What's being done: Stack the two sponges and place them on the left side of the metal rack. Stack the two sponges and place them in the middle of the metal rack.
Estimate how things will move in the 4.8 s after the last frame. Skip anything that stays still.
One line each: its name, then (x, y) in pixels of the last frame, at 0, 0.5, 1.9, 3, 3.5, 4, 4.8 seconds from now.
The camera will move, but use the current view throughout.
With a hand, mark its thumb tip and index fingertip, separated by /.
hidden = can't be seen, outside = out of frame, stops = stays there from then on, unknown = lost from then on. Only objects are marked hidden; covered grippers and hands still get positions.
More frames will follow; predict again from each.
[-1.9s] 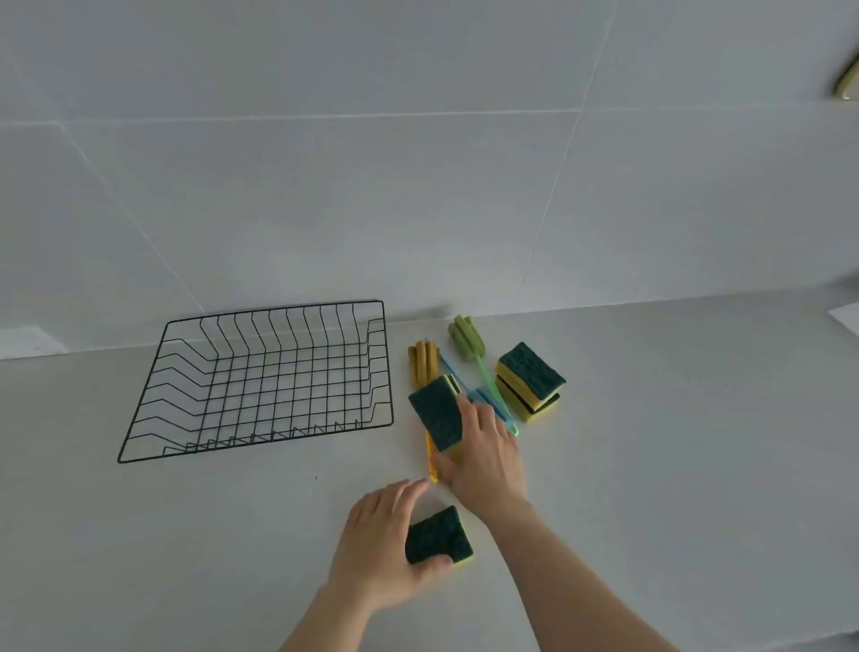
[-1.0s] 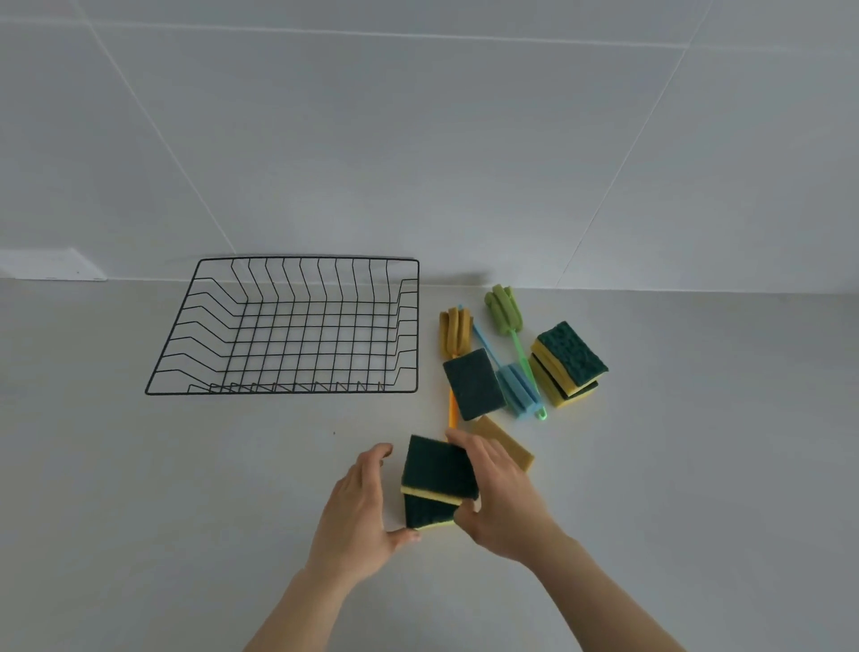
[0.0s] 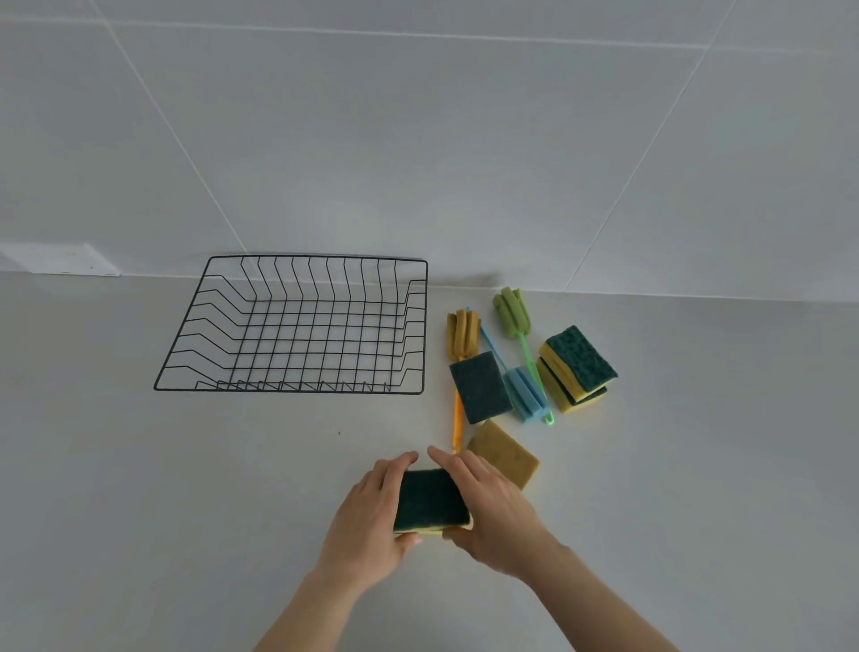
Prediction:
green and yellow sponge: (429, 531) (431, 533) (269, 321) (272, 325) (274, 325) (258, 312) (261, 308)
green and yellow sponge: (431, 500) (431, 501) (271, 297) (269, 300) (268, 299) (248, 282) (250, 285)
left hand: (429, 538)/(415, 455) (424, 535)/(419, 455) (245, 317)/(239, 254) (245, 315)/(243, 253) (246, 315)/(242, 252) (234, 306)/(225, 243) (400, 394)/(402, 330)
right hand: (440, 528)/(430, 447) (451, 529)/(435, 452) (276, 311)/(260, 248) (270, 312)/(267, 251) (270, 309)/(272, 249) (274, 305)/(301, 264) (457, 395)/(484, 352)

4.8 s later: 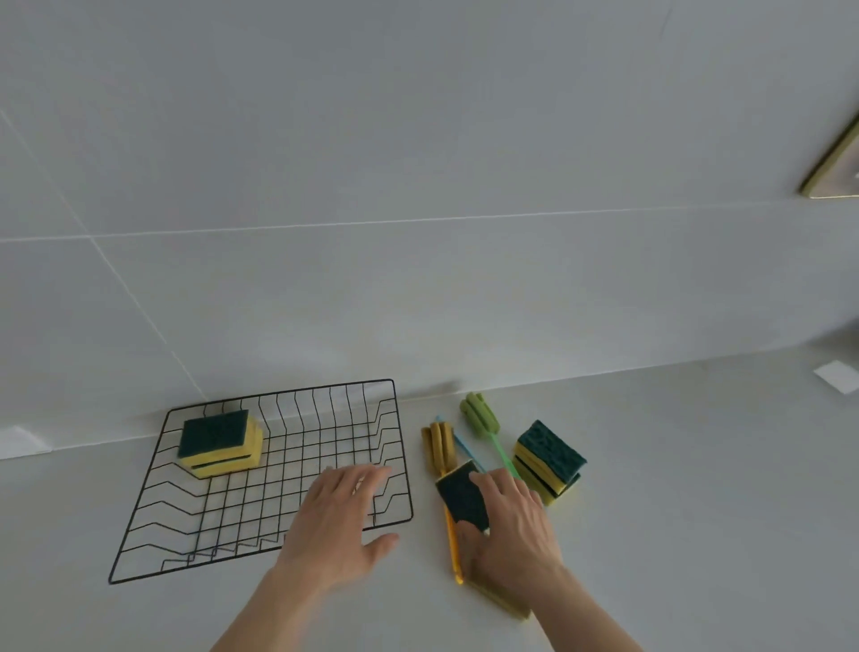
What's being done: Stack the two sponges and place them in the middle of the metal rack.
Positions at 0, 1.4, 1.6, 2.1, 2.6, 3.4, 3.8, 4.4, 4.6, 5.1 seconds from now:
green and yellow sponge: (464, 495) (456, 555) (454, 554) (456, 590) (449, 618) (481, 634) (490, 638) (493, 637) (494, 638) (476, 579)
green and yellow sponge: (501, 597) (526, 557) (524, 547) (501, 561) (484, 588) (483, 595) (489, 600) (492, 601) (492, 602) (473, 545)
left hand: (402, 532)/(392, 462) (459, 597)/(449, 525) (462, 604)/(442, 534) (498, 626)/(456, 559) (496, 643)/(455, 571) (497, 644)/(464, 568) outside/(472, 561) outside/(474, 557) outside/(475, 559) (470, 594)/(453, 505)
right hand: (456, 519)/(470, 467) (532, 506)/(532, 525) (536, 480)/(537, 516) (518, 502)/(517, 535) (503, 523)/(515, 546) (504, 625)/(501, 537) (511, 629)/(502, 562) (511, 640)/(502, 554) (519, 638)/(497, 553) (495, 581)/(481, 502)

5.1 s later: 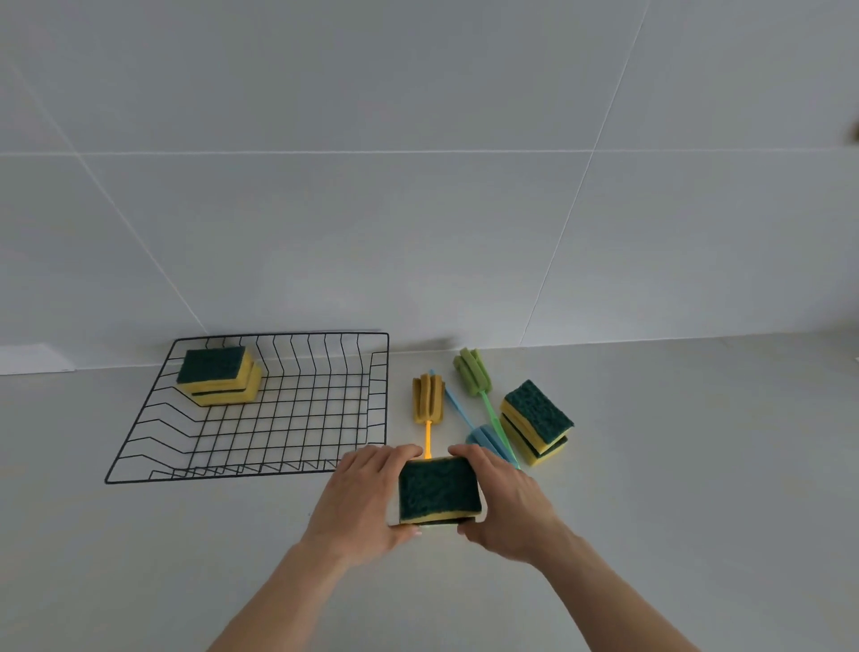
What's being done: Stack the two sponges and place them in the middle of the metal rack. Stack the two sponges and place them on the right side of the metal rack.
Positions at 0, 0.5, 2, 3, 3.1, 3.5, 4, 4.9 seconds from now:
green and yellow sponge: (440, 520) (345, 438) (279, 396) (273, 393) (281, 389) stops
green and yellow sponge: (439, 488) (343, 407) (275, 371) (269, 366) stops
left hand: (428, 531)/(420, 447) (327, 448)/(321, 367) (256, 404)/(262, 350) (255, 398)/(261, 337) (254, 394)/(256, 330) (254, 396)/(250, 339) (285, 418)/(280, 376) (520, 417)/(519, 363)
right hand: (454, 523)/(449, 447) (358, 439)/(354, 366) (290, 390)/(290, 328) (287, 393)/(294, 334) (282, 385)/(298, 330) (285, 391)/(315, 342) (336, 411)/(374, 368) (524, 431)/(562, 387)

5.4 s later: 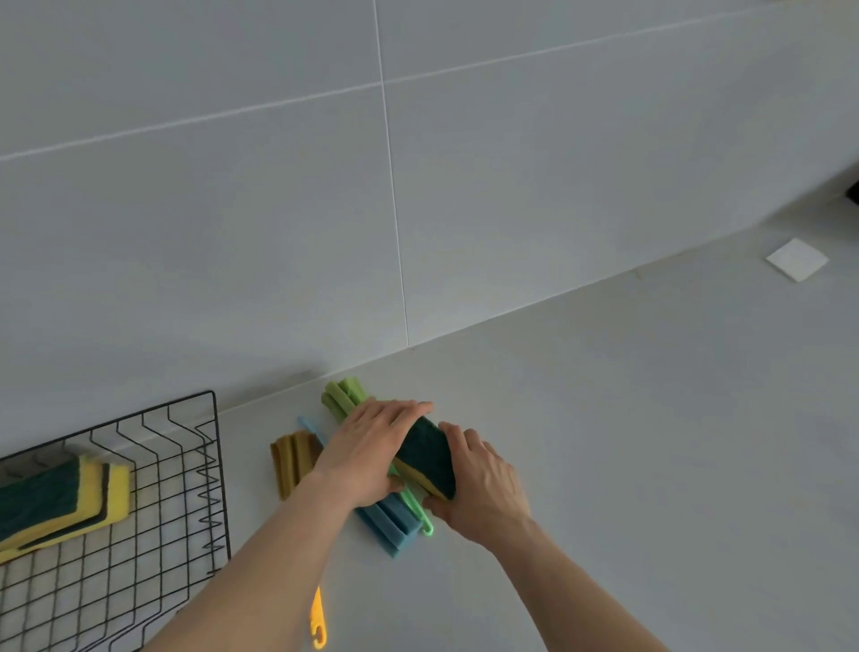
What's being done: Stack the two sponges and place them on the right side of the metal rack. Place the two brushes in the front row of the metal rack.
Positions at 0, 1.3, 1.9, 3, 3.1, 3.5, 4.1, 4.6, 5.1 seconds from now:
green and yellow sponge: (81, 522) (81, 522) hidden hidden hidden hidden (82, 525) (74, 528) (65, 532)
stacked pair of green and yellow sponges: (424, 458) (228, 502) (123, 489) (149, 474) (150, 472) (135, 474) (129, 475) (139, 475) (139, 475)
left hand: (407, 480)/(430, 402) (204, 560)/(186, 464) (104, 537)/(68, 443) (141, 516)/(105, 436) (143, 516)/(106, 436) (123, 530)/(89, 431) (67, 549)/(43, 475) (79, 543)/(45, 471) (246, 550)/(249, 504)
right hand: (420, 494)/(441, 424) (243, 558)/(206, 460) (139, 522)/(91, 442) (167, 495)/(124, 417) (167, 495)/(124, 411) (141, 502)/(113, 418) (132, 501)/(108, 458) (139, 508)/(137, 465) (327, 526)/(330, 485)

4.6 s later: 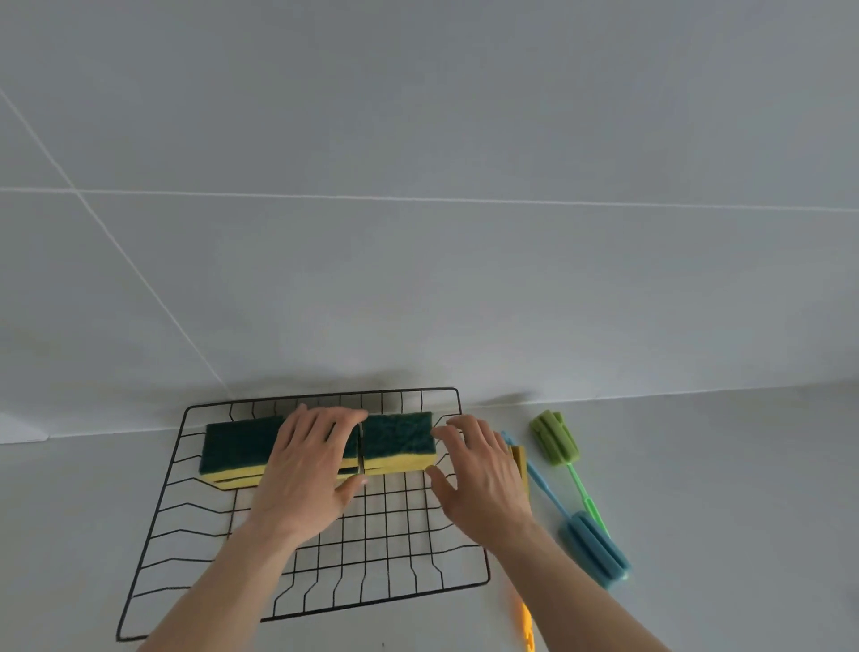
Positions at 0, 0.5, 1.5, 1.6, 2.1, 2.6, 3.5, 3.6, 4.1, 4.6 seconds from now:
yellow sponge brush with orange handle: (519, 477) (519, 477) (565, 527) (563, 514) (395, 554) (285, 563) (294, 561) (294, 562) (289, 566) (317, 564)
blue sponge brush: (570, 520) (570, 520) (580, 509) (578, 501) (453, 525) (339, 533) (334, 529) (334, 530) (329, 533) (341, 534)
left hand: (368, 486)/(362, 417) (519, 536)/(526, 496) (540, 514)/(548, 479) (539, 509)/(543, 474) (354, 576)/(349, 527) (239, 591)/(230, 550) (260, 547)/(273, 508) (261, 545)/(273, 516) (261, 548)/(269, 515) (324, 562)/(321, 506)
right hand: (429, 472)/(435, 434) (571, 538)/(573, 502) (622, 540)/(602, 494) (623, 535)/(603, 487) (503, 555)/(470, 513) (367, 547)/(338, 529) (359, 537)/(341, 513) (361, 537)/(340, 516) (361, 533)/(354, 502) (429, 548)/(445, 500)

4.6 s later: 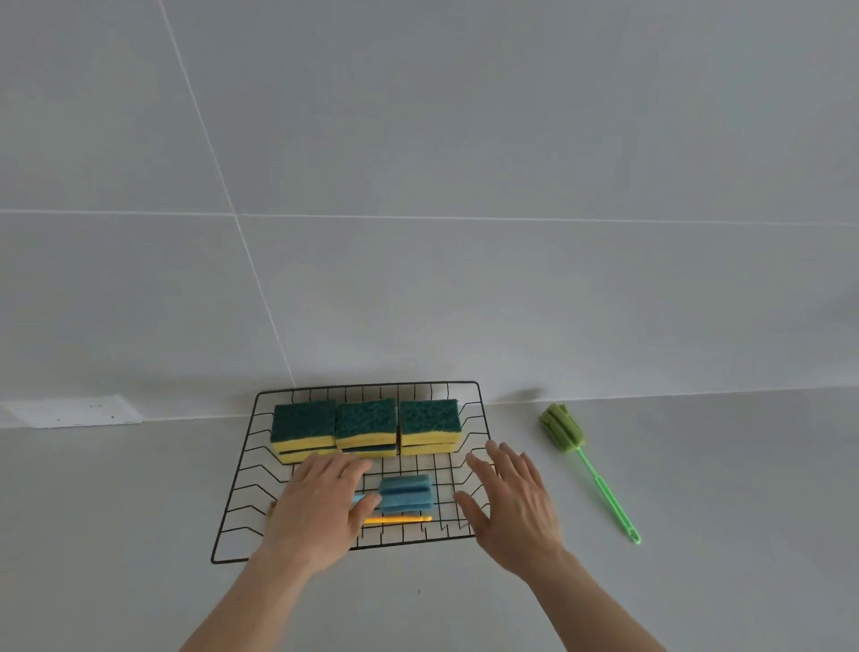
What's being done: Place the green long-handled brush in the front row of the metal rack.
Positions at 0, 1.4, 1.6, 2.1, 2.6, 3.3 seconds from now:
green long-handled sponge brush: (588, 465) (594, 466) (586, 462) (582, 460) (452, 467) (356, 470)
left hand: (379, 495)/(372, 462) (546, 453)/(579, 423) (533, 451)/(560, 428) (557, 469)/(552, 437) (424, 485)/(413, 452) (323, 490)/(317, 463)
right hand: (460, 490)/(472, 460) (620, 508)/(617, 484) (629, 501)/(617, 485) (634, 497)/(621, 476) (517, 497)/(501, 475) (414, 492)/(399, 472)

